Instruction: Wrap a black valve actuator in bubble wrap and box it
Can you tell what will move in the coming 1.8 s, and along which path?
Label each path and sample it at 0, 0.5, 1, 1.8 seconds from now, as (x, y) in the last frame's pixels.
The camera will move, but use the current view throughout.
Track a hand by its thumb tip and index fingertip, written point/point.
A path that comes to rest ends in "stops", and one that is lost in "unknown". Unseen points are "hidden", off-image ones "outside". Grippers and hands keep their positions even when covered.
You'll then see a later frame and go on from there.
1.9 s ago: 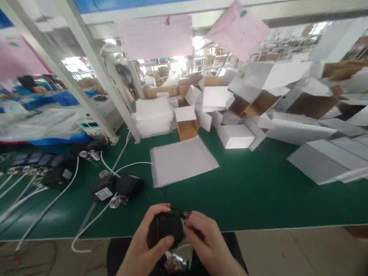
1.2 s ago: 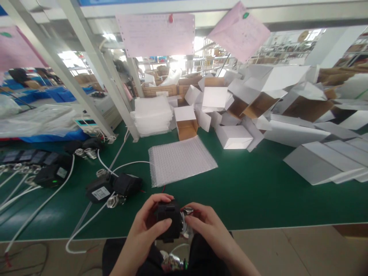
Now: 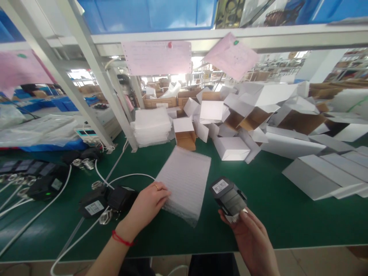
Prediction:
black valve actuator: (229, 198) (230, 197) (247, 193) (233, 198)
bubble wrap bag: (184, 182) (181, 188) (194, 184) (174, 184)
left hand: (165, 197)/(173, 198) (176, 217)/(190, 204) (189, 214)/(200, 199) (176, 206)/(179, 216)
right hand: (240, 208)/(232, 203) (242, 209)/(233, 203) (254, 207)/(248, 195) (244, 211)/(237, 203)

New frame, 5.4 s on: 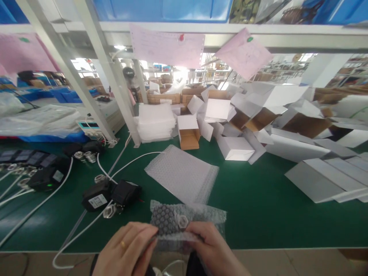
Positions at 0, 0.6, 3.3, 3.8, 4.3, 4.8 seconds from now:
black valve actuator: (167, 219) (170, 231) hidden (167, 230) (166, 227) (166, 224)
bubble wrap bag: (189, 224) (187, 214) hidden (166, 225) (167, 221) (165, 221)
small white cardboard box: (189, 135) (189, 135) (165, 216) (165, 221) (170, 219) (167, 220)
left hand: (162, 245)/(163, 225) (178, 237)/(176, 218) (158, 239)/(143, 197) (165, 243)/(154, 203) (168, 253)/(155, 205) (166, 253)/(154, 205)
right hand: (187, 241)/(185, 255) (212, 242)/(197, 232) unknown

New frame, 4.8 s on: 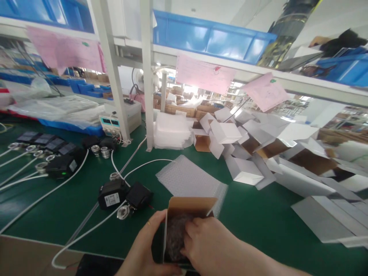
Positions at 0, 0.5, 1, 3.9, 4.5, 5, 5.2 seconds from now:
black valve actuator: (178, 236) (192, 240) hidden hidden hidden hidden hidden
black valve actuator: (139, 196) (139, 196) (139, 196) (137, 198) (172, 230) (163, 238) (168, 235)
bubble wrap bag: (178, 232) (192, 237) hidden hidden hidden hidden hidden
small white cardboard box: (187, 232) (191, 235) (189, 245) (298, 215) stops
left hand: (175, 269)/(170, 213) (175, 264)/(181, 241) (162, 248)/(164, 253) (147, 200)/(133, 184) (175, 246)/(164, 210) (166, 252)/(155, 221) (170, 247)/(156, 218)
right hand: (189, 253)/(190, 253) (205, 220)/(195, 208) outside/(186, 248) (202, 241)/(193, 231) (174, 250)/(183, 213) (172, 260)/(176, 226) (171, 259)/(175, 219)

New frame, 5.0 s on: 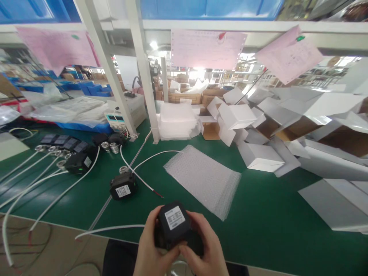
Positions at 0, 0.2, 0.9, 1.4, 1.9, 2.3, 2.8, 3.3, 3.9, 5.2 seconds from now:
black valve actuator: (174, 225) (179, 223) (181, 224) (184, 234) (184, 239) (185, 222) (188, 220) (219, 214) (205, 209) (186, 236)
left hand: (177, 238)/(164, 210) (181, 233)/(165, 207) (185, 230)/(170, 212) (181, 246)/(175, 211) (181, 249)/(175, 216) (182, 244)/(174, 214) (183, 239)/(177, 216) (178, 225)/(176, 218) (179, 224)/(177, 222) (185, 239)/(180, 215)
right hand: (182, 246)/(184, 215) (181, 246)/(183, 209) (177, 248)/(186, 206) (191, 257)/(184, 209) (189, 270)/(185, 219) (190, 237)/(188, 205) (194, 222)/(193, 205) (233, 216)/(202, 206) (222, 209)/(199, 210) (189, 255)/(191, 211)

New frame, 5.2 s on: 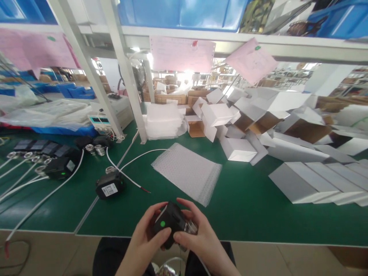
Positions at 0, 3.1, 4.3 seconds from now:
black valve actuator: (170, 223) (168, 232) (232, 193)
bubble wrap bag: (187, 172) (187, 172) (189, 184)
left hand: (168, 224)/(165, 206) (167, 213)/(168, 213) (190, 194)/(194, 199)
right hand: (172, 237)/(176, 202) (197, 240)/(188, 214) (232, 209)/(229, 199)

